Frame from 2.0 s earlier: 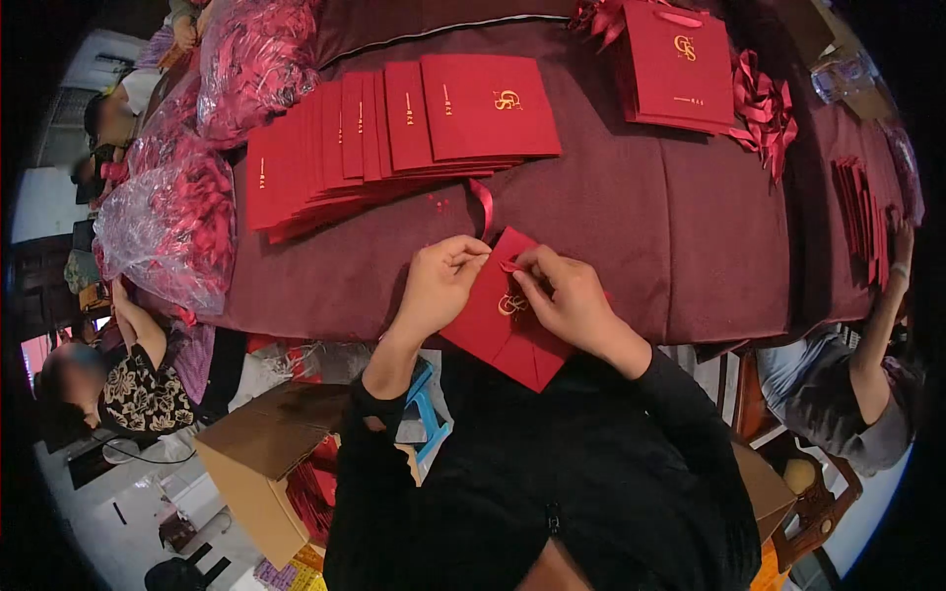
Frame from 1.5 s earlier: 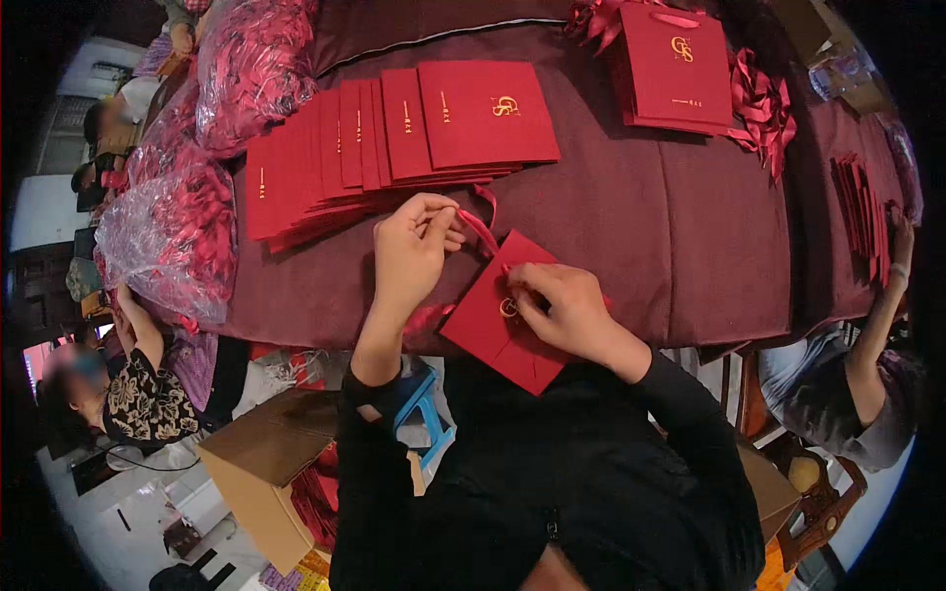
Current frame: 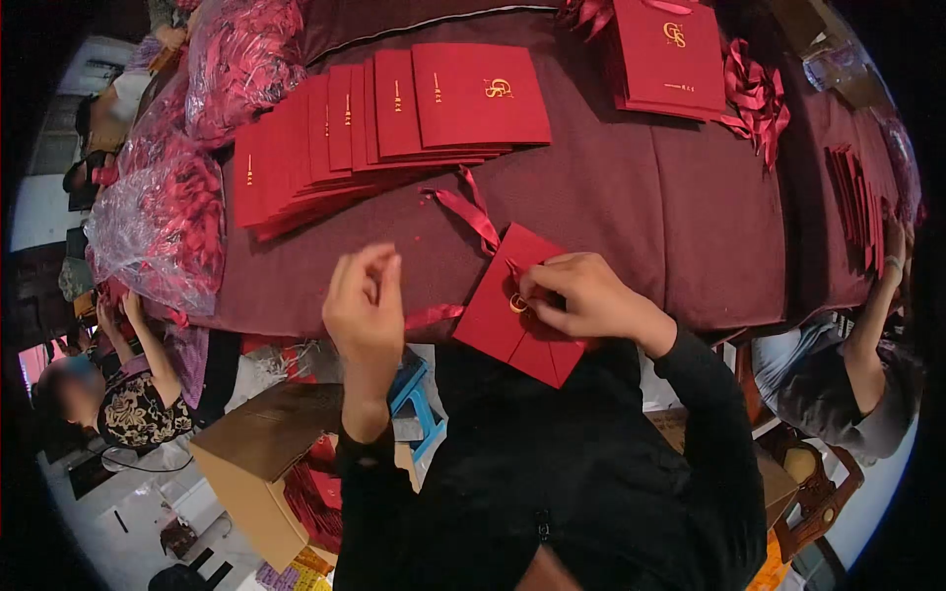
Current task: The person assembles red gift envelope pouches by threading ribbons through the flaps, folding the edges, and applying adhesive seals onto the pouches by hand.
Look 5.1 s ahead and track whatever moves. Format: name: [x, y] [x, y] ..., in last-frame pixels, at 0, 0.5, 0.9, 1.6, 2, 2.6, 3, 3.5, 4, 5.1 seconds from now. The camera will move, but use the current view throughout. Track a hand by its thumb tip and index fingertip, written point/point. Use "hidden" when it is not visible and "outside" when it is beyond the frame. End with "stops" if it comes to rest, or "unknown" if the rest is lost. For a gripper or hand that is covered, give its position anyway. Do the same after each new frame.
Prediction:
red paper gift bag with gold logo: [523, 307] [534, 300] [546, 305] [536, 296] [534, 288] [538, 286] [540, 290] [543, 287] [538, 286] [533, 287]
red satin ribbon: [511, 272] [557, 309] [591, 317] [552, 296] [553, 298] [531, 284] [523, 284] [522, 298] [525, 312] [450, 310]
left hand: [413, 265]/[398, 253] [491, 332]/[463, 300] [493, 332]/[470, 309] [485, 333]/[477, 314] [483, 332]/[473, 314] [481, 333]/[473, 310] [481, 332]/[476, 304] [459, 335]/[471, 309] [459, 317]/[462, 311] [366, 312]/[369, 304]
right hand: [537, 305]/[534, 293] [587, 369]/[565, 320] [644, 384]/[637, 371] [519, 333]/[521, 317] [499, 331]/[506, 325] [496, 322]/[502, 318] [496, 318]/[500, 314] [489, 329]/[492, 317] [485, 359]/[502, 324] [494, 356]/[507, 318]

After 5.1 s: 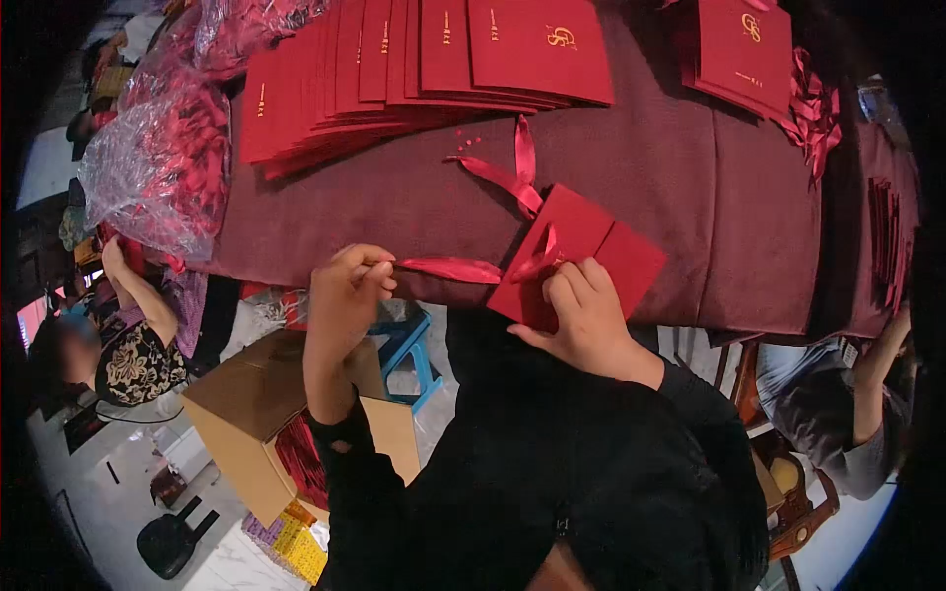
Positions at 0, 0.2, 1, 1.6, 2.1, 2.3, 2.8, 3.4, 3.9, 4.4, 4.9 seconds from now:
red satin ribbon: [482, 272] [476, 266] [533, 249] [529, 248] [529, 240] [509, 231] [523, 225] [540, 215] stops
left hand: [385, 266]/[389, 258] [401, 225]/[410, 202] [468, 168]/[471, 160] [463, 221]/[463, 191] [428, 260]/[440, 242] [420, 246]/[424, 229] [501, 272]/[494, 254] [511, 244]/[511, 233] [489, 227]/[489, 209] [440, 224]/[449, 208] [488, 246]/[485, 229]
right hand: [524, 328]/[546, 289] [525, 328]/[546, 288] [524, 326]/[548, 290] [549, 280]/[547, 250] [553, 260]/[547, 225] [582, 252]/[591, 195] [603, 250]/[621, 219] [599, 245]/[617, 214] stops

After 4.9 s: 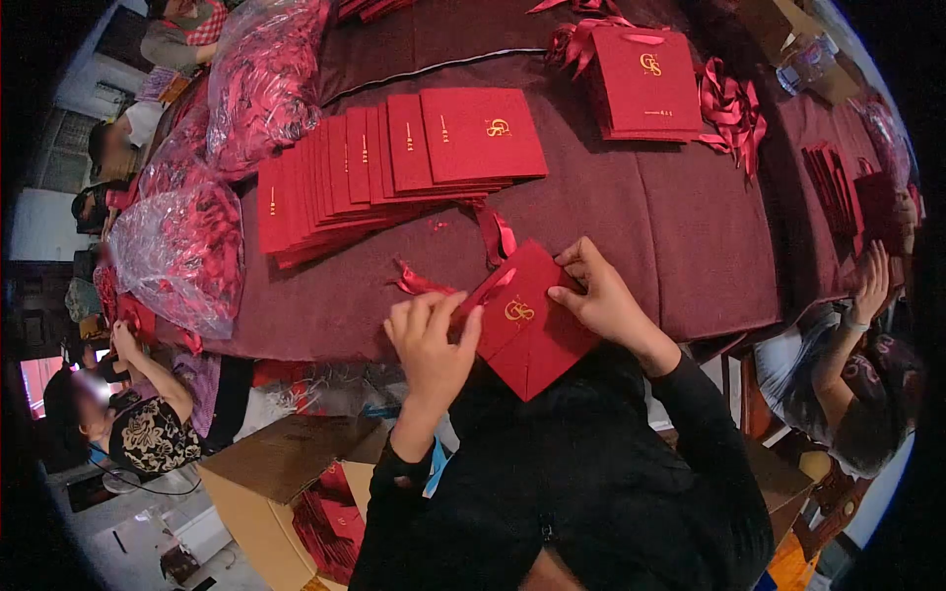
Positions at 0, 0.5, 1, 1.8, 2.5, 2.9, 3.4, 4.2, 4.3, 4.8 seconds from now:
red paper gift bag with gold logo: [528, 319] [530, 320] [538, 328] [533, 321] [553, 326] [669, 71] [681, 60] [652, 77] stops
red satin ribbon: [497, 282] [497, 282] [499, 264] [496, 255] [519, 277] [679, 23] outside [644, 33] stops
stack of red gift bags with ribbon handles: [646, 84] [646, 84] [646, 84] [646, 84] [646, 84] [646, 84] [638, 102] [637, 91] [638, 91] [642, 85]
left hand: [460, 307]/[455, 292] [483, 302]/[473, 303] [493, 309]/[493, 284] [499, 304]/[489, 266] [495, 316]/[477, 288] [602, 182]/[587, 125] [697, 145]/[691, 128] [625, 87]/[584, 71] [625, 88]/[586, 73] [634, 100]/[589, 78]
right hand: [550, 292]/[562, 263] [549, 291]/[562, 262] [512, 237]/[533, 230] [497, 220]/[511, 217] [557, 277]/[559, 251] [717, 44]/[714, 40] [727, 93]/[747, 66] [679, 71]/[700, 68] [680, 73]/[695, 72] [698, 84]/[703, 76]

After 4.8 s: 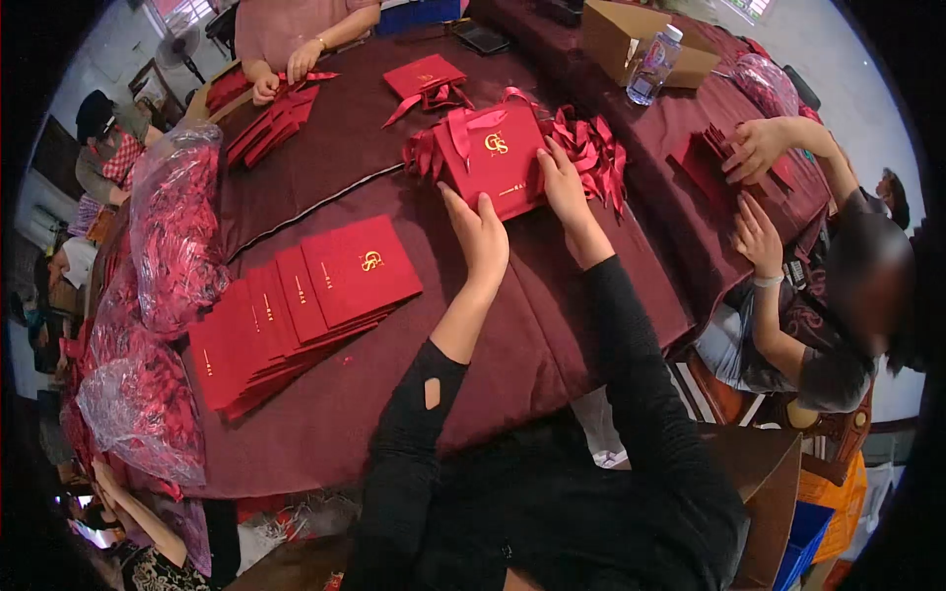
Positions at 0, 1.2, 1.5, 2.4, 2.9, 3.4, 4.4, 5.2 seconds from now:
red paper gift bag with gold logo: [361, 270] [405, 326] [425, 359] [421, 369] stops
red satin ribbon: hidden [612, 91] [704, 23] [495, 401] [521, 427] [516, 429] [522, 428] [500, 455]
left hand: [482, 193]/[440, 184] [411, 376]/[411, 344] [447, 410]/[439, 380] [507, 424]/[514, 426] [502, 429]/[523, 412] [499, 436]/[517, 413] [496, 434]/[519, 407] [487, 454]/[499, 431]
right hand: [541, 149]/[548, 135] [636, 71]/[633, 74] [704, 32]/[701, 32] [616, 327]/[629, 298] [798, 259]/[833, 264] [775, 256]/[813, 261] [747, 129]/[750, 122] [334, 340]/[327, 278]

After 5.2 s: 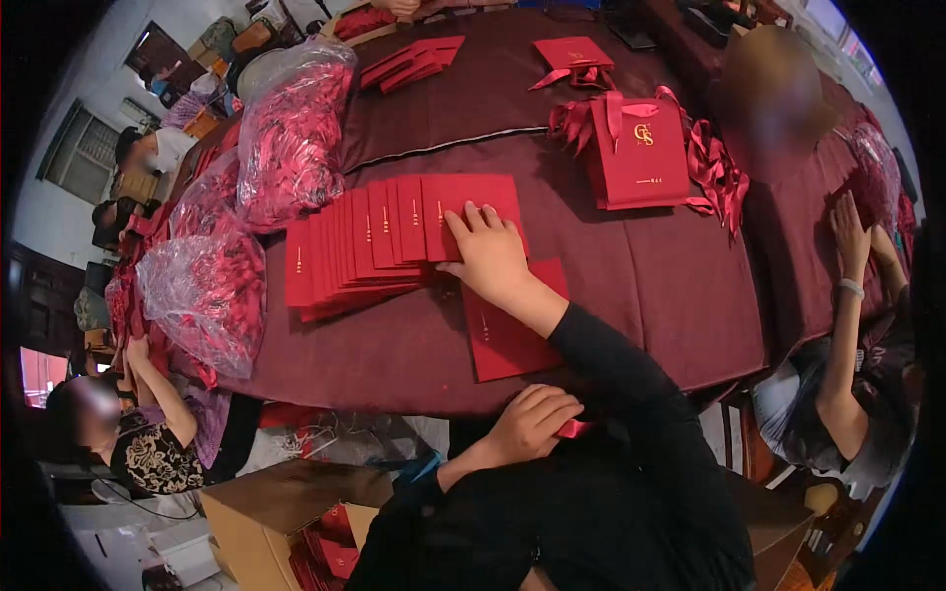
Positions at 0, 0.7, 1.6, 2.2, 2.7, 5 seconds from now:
red satin ribbon: [571, 428] [425, 276] [453, 287] [456, 283] [458, 286] hidden
small bunch of flat red gift bags: [470, 214] [467, 205] [460, 188] [451, 184] [468, 166] [479, 166]
left hand: [557, 424]/[580, 403] [429, 283]/[414, 264] [417, 266]/[391, 241] [425, 262]/[408, 241] [427, 266]/[409, 240] unknown
right hand: [443, 271]/[454, 210] [448, 236]/[404, 206] [472, 231]/[464, 191] [477, 227]/[476, 176] [496, 223]/[491, 170] [496, 218]/[503, 170]

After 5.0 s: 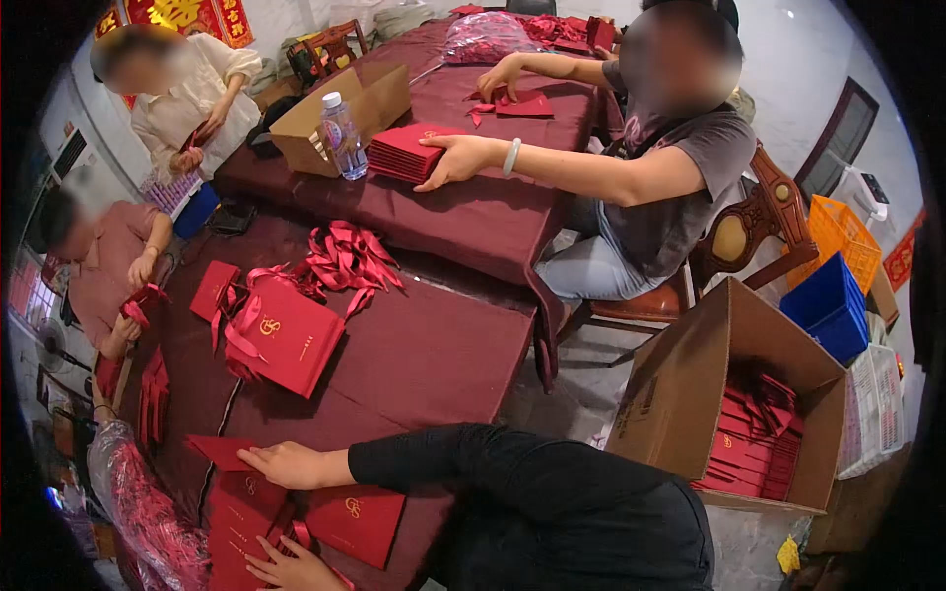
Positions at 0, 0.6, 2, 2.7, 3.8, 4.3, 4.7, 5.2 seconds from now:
red satin ribbon: hidden [307, 537] [301, 536] [305, 544] [339, 577] [303, 534] stops
small bunch of flat red gift bags: [232, 457] [235, 475] [259, 468] [260, 472] [260, 472] [251, 468] stops
right hand: [273, 475]/[241, 447] [275, 486]/[249, 474] [303, 491]/[274, 472] [375, 512]/[437, 453] [507, 365]/[550, 305] [293, 502]/[235, 465] [288, 510]/[247, 474] [280, 512]/[249, 490]

